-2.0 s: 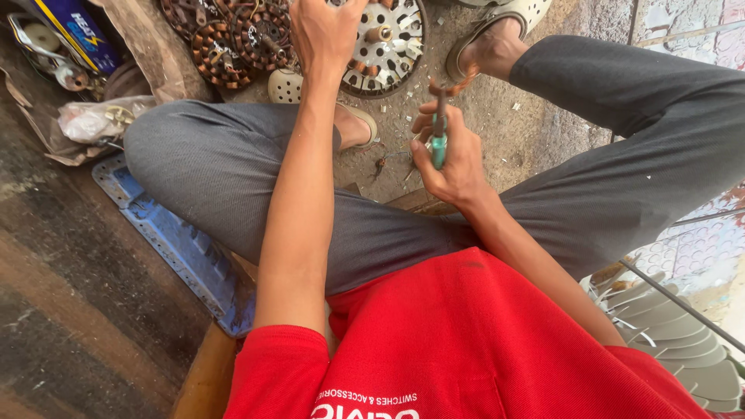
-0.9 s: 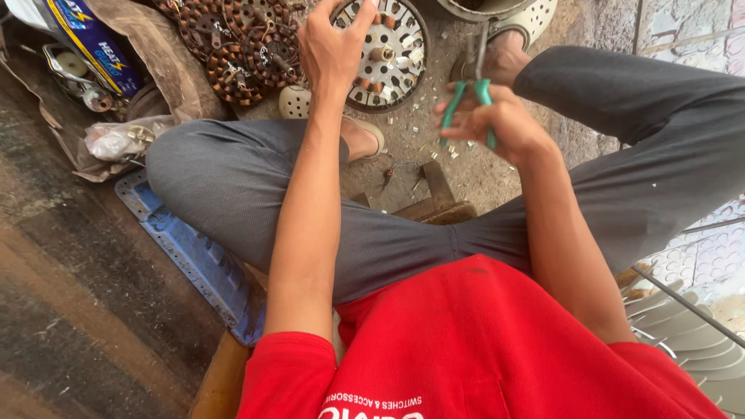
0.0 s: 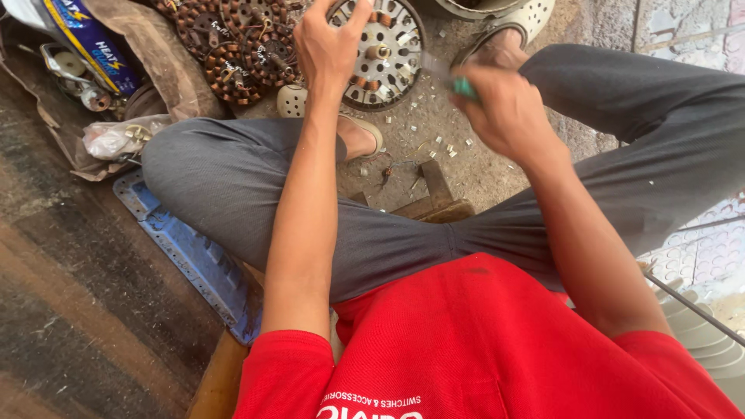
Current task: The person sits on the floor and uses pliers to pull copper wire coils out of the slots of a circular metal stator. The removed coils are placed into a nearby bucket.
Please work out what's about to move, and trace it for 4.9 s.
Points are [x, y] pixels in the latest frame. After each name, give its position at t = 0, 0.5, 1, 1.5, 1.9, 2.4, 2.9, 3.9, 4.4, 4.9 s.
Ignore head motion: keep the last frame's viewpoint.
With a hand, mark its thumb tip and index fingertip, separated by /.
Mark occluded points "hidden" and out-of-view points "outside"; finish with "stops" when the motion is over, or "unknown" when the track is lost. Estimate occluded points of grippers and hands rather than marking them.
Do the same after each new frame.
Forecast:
green-handled long-nose pliers: [454, 81] [430, 134] [424, 81] [467, 72] [460, 54] [460, 59] [442, 81] [525, 48] [497, 74] [496, 71]
left hand: [365, 0]/outside outside outside outside outside outside outside outside [398, 44]/[390, 35] [408, 56]/[403, 49]
right hand: [459, 98]/[460, 87] [436, 151]/[437, 147] [432, 102]/[422, 101] [471, 89]/[459, 86] [458, 78]/[457, 72] [460, 80]/[454, 74] [447, 108]/[441, 105] [497, 103]/[491, 82] [482, 126]/[488, 110] [480, 123]/[484, 107]

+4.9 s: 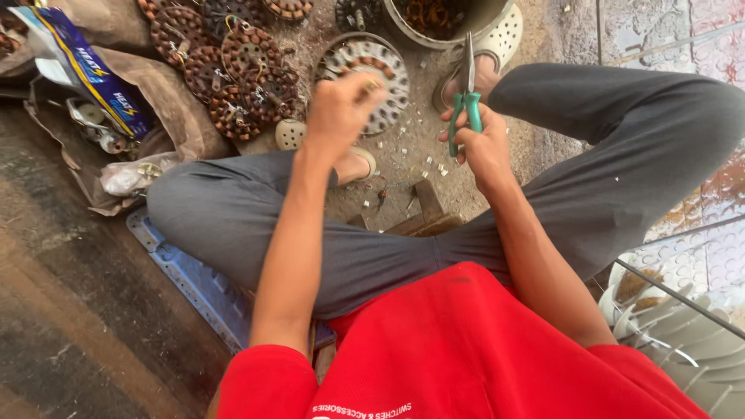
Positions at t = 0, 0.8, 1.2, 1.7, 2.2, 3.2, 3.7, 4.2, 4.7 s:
green-handled long-nose pliers: [468, 93] [431, 123] [437, 122] [442, 108] [448, 100] [456, 143] [455, 137] [440, 127] [420, 106]
left hand: [384, 86]/[379, 79] [377, 89]/[372, 80] [377, 86]/[373, 78] [376, 85]/[372, 82] [374, 85]/[371, 83] [376, 90]/[372, 80] [386, 87]/[369, 83] [357, 82]/[356, 67] [338, 42]/[322, 34]
right hand: [459, 141]/[461, 125] [450, 147]/[444, 145] [460, 145]/[449, 142] [461, 124]/[459, 89] [472, 123]/[448, 76] [467, 158]/[464, 124] [461, 155]/[460, 132] [446, 145]/[442, 119] [427, 121]/[429, 101]

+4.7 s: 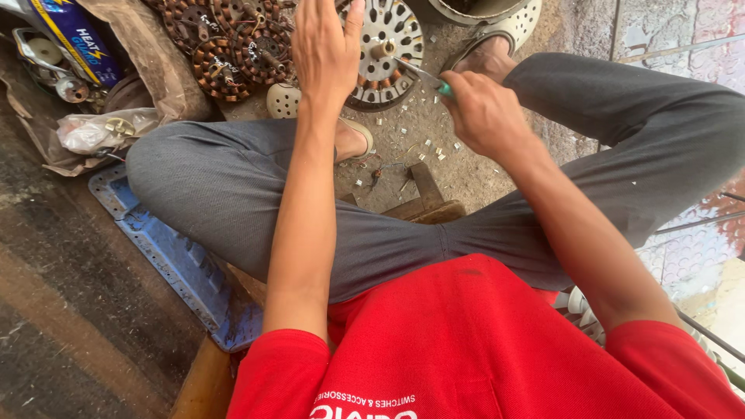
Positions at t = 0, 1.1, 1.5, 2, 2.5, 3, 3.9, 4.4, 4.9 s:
green-handled long-nose pliers: [438, 84] [439, 86] [485, 71] [475, 68] [456, 84] [459, 60] [445, 123] [436, 112] [421, 107]
small copper wire coil: [397, 73] [404, 61] [495, 19] hidden hidden hidden hidden hidden hidden
left hand: outside [387, 18]/outside stops
right hand: [444, 102]/[448, 80] [457, 98]/[458, 86] [465, 117]/[452, 94] [468, 79]/[462, 67] [469, 104]/[453, 73] [484, 65]/[463, 20] [447, 140]/[452, 137] [438, 130]/[447, 127] [415, 121]/[431, 137]

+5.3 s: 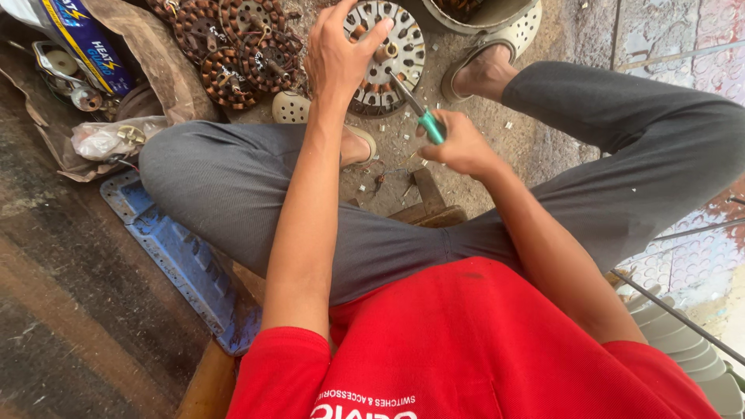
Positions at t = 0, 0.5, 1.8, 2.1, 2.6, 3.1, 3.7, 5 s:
green-handled long-nose pliers: [423, 114] [425, 108] [413, 121] [406, 125] [469, 106] [477, 39] [451, 99] [439, 122]
small copper wire coil: [397, 78] [403, 73] [403, 77] [400, 84] [473, 50] hidden hidden hidden
left hand: [389, 27]/outside [389, 25]/outside [385, 25]/[359, 4] [384, 26]/[359, 6] [380, 25]/[351, 4] [379, 24]/[350, 3] [381, 23]/[352, 1] [360, 2]/[358, 30]
right hand: [427, 154]/[426, 137] [432, 149]/[429, 127] [418, 161]/[416, 136] [424, 172]/[405, 138] [468, 166]/[432, 126] [460, 89]/[450, 44] [446, 134]/[428, 106] [446, 144]/[448, 141]

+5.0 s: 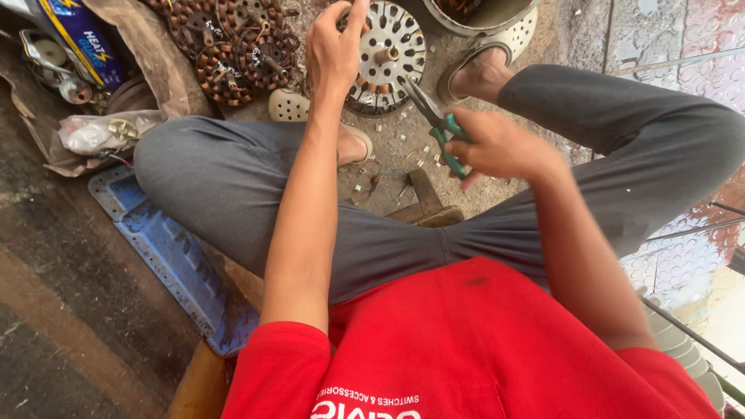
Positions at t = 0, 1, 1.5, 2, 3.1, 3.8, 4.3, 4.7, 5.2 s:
green-handled long-nose pliers: [440, 122] [403, 130] [441, 100] [435, 106] [433, 98] [402, 147] [496, 20] [448, 68] [406, 132]
small copper wire coil: hidden hidden [401, 80] [401, 80] [399, 77] [393, 94] outside hidden hidden
left hand: [363, 0]/[359, 29] [409, 60]/[405, 44] [378, 63]/[392, 42] [372, 14]/outside [380, 14]/[353, 0] [380, 14]/outside [379, 11]/outside [366, 7]/outside [368, 6]/outside
right hand: [447, 145]/[448, 142] [404, 143]/[399, 147] [443, 115]/[443, 119] [436, 117]/[443, 122] [445, 105]/[448, 92] [405, 196]/[381, 172] [472, 79]/[465, 37] [437, 117]/[425, 85] [405, 157]/[394, 144]

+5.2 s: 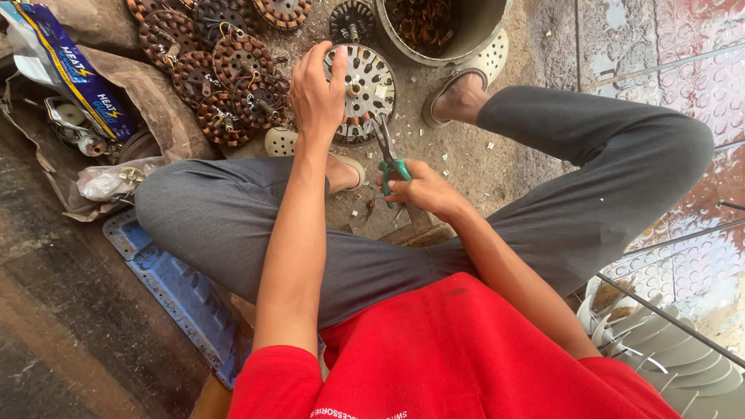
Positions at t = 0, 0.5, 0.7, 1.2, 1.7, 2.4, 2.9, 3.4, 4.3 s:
green-handled long-nose pliers: [390, 159] [392, 156] [393, 155] [382, 151] [379, 154] [384, 150] [394, 140] [383, 148] [392, 148]
left hand: [341, 51]/[329, 44] [343, 55]/[329, 44] [343, 56]/[328, 45] [353, 56]/[329, 35] [351, 57]/[331, 47] [364, 62]/[324, 39] [362, 61]/[326, 44] stops
right hand: [390, 183]/[380, 171] [393, 178]/[395, 176] [392, 173]/[404, 150] [379, 155]/[388, 143] [367, 172]/[374, 165] [382, 184]/[393, 161] [392, 157]/[400, 139] [391, 154]/[372, 170] [403, 176]/[405, 159]

